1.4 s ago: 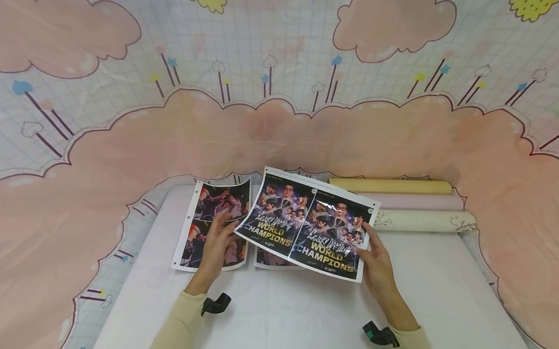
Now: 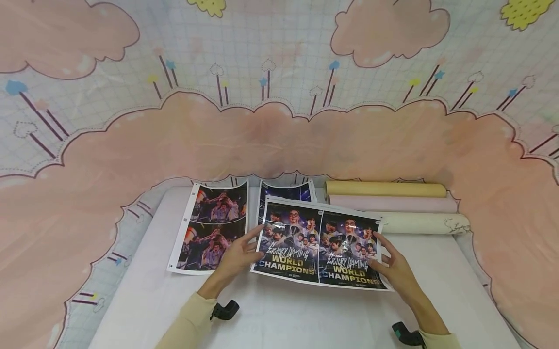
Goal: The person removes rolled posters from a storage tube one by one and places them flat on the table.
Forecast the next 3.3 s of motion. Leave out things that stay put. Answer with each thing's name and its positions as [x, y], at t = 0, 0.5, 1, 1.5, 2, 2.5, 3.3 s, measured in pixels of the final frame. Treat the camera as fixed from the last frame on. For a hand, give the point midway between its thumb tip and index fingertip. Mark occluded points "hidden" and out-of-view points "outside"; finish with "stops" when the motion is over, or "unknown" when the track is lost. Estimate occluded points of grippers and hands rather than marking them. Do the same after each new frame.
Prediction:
World Champions poster: [320, 244] [335, 249] [350, 260] [365, 266] [383, 271] [394, 271] [396, 269]
left hand: [259, 239] [275, 247] [289, 253] [306, 261] [326, 267] [339, 270] [345, 272]
right hand: [365, 245] [377, 251] [389, 254] [404, 260] [420, 263] [428, 263] [424, 259]

